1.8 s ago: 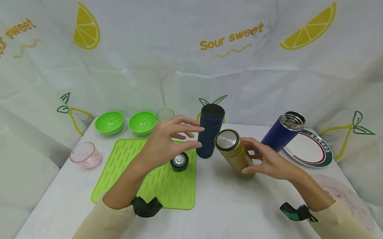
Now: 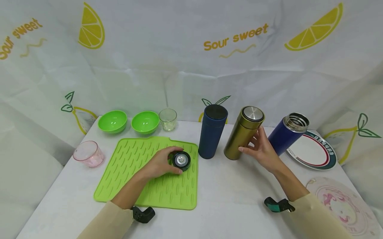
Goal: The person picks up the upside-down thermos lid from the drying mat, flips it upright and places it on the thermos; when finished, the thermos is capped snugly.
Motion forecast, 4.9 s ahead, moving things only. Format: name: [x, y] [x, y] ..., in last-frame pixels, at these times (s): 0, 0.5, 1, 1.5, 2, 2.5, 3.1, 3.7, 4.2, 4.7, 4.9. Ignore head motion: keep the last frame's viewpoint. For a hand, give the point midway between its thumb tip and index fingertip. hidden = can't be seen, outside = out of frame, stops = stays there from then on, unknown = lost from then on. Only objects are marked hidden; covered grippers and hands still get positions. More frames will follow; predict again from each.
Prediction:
blue thermos lid with black top: [181, 160] [181, 159] [183, 154] [198, 158] [213, 157] [215, 156] [216, 155] [216, 153] [215, 153] [215, 157] [213, 157]
left hand: [188, 161] [187, 161] [189, 156] [203, 159] [217, 159] [219, 158] [216, 152] [216, 154] [218, 156] [220, 164] [219, 164]
right hand: [250, 135] [255, 138] [266, 148] [249, 157] [232, 158] [228, 161] [229, 161] [230, 152] [229, 157] [229, 161] [235, 161]

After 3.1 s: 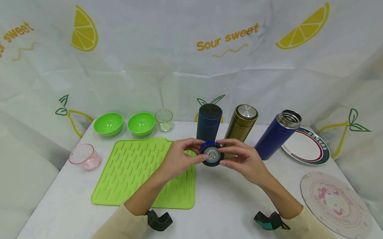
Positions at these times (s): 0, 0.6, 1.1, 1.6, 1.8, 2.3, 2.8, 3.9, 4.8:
blue thermos lid with black top: [211, 153] [211, 152] [210, 152] [210, 156] [209, 155] [205, 158] [205, 159] [208, 157] [235, 151]
royal blue thermos: [277, 135] [277, 135] [277, 135] [277, 135] [277, 135] [277, 135] [277, 135] [273, 137] [265, 163]
left hand: [211, 151] [212, 153] [214, 154] [216, 162] [214, 163] [212, 165] [213, 166] [216, 164] [241, 159]
right hand: [225, 159] [226, 151] [224, 155] [225, 160] [231, 159] [281, 138] [297, 130] [282, 137] [271, 162]

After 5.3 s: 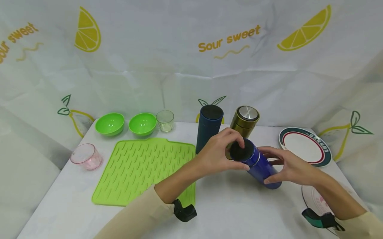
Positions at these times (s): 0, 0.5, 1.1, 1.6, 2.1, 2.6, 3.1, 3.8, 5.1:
blue thermos lid with black top: [244, 152] [242, 153] [242, 156] [243, 155] [241, 155] [240, 155] [240, 155] [239, 158] [263, 145]
left hand: [250, 158] [247, 161] [251, 161] [252, 159] [253, 157] [253, 157] [253, 156] [250, 166] [241, 163]
right hand: [263, 165] [263, 165] [263, 166] [263, 166] [262, 167] [261, 167] [261, 167] [260, 168] [274, 159]

